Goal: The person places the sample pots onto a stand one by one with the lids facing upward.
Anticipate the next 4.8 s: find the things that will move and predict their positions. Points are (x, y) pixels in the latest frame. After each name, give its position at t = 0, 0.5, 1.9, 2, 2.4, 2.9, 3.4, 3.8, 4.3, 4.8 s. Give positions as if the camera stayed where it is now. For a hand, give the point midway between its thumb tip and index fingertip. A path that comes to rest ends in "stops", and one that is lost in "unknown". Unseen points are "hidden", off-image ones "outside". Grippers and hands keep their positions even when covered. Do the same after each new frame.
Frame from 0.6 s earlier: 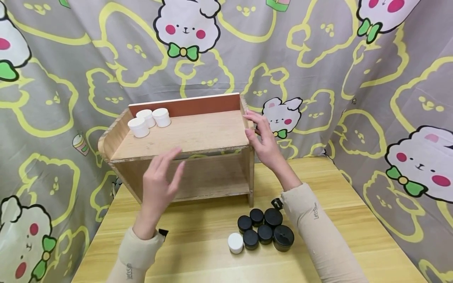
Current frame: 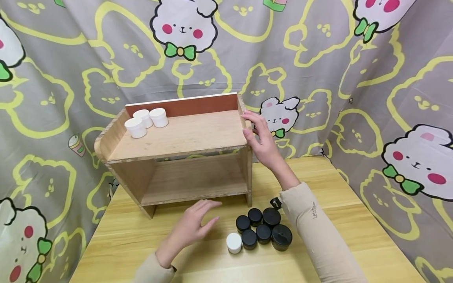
small white sample pot: (234, 243) (234, 243) (233, 241) (232, 239) (230, 234) (226, 218) (222, 205) (219, 192) (208, 171) (191, 152)
left hand: (220, 213) (232, 235) (236, 243) (235, 242) (234, 236) (227, 220) (224, 207) (221, 194) (209, 171) (191, 151)

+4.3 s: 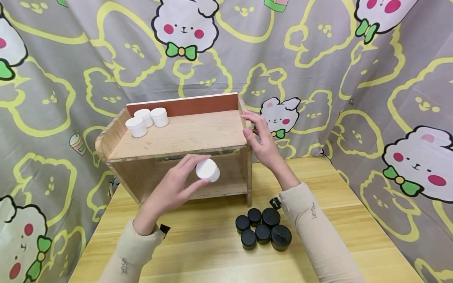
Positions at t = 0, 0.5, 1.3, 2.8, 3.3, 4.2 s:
small white sample pot: (208, 171) (191, 152) (168, 134) (149, 121) (151, 124) (154, 126)
left hand: (209, 170) (191, 150) (166, 131) (147, 118) (150, 121) (151, 123)

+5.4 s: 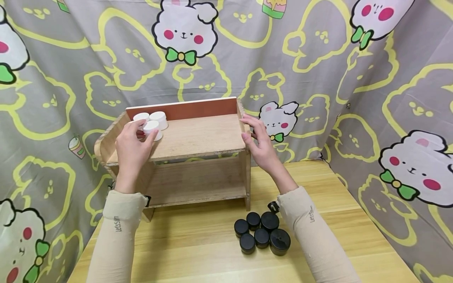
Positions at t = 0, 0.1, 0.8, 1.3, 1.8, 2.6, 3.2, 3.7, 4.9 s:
left hand: (149, 125) (148, 125) (146, 125) (161, 133) (214, 181) (242, 227) (243, 228) (244, 228) (241, 220)

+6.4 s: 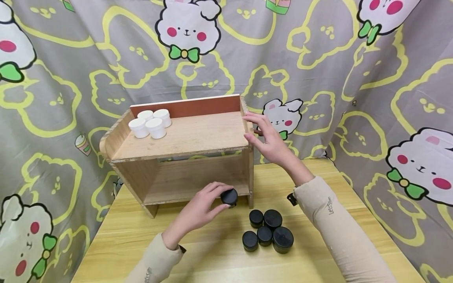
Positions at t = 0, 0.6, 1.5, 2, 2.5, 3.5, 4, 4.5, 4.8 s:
small black sample pot: (229, 197) (219, 178) (194, 145) (184, 131) (179, 123) (173, 114) (174, 116) stops
left hand: (232, 198) (220, 177) (193, 142) (184, 127) (178, 117) (173, 108) (173, 109) unknown

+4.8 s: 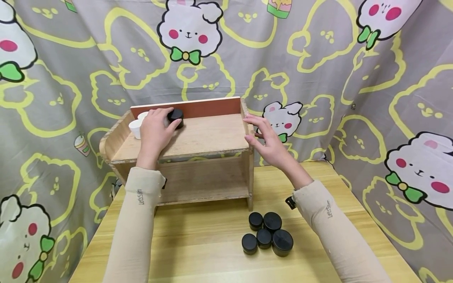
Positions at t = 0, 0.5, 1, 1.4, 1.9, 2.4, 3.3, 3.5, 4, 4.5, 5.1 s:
left hand: (175, 113) (176, 113) (175, 114) (175, 114) (174, 114) (174, 111) (196, 137) (205, 154) (235, 199) (246, 227) (253, 242)

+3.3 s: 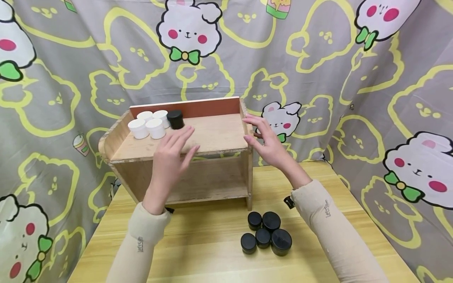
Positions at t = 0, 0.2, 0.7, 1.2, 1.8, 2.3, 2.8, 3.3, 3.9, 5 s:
small black sample pot: (248, 243) (248, 243) (248, 243) (248, 243) (248, 243) (248, 243) (248, 244) (245, 239) (241, 227) (230, 203)
left hand: (195, 137) (204, 153) (235, 199) (245, 226) (252, 241) (252, 245) (253, 246) (250, 241) (246, 228) (235, 202)

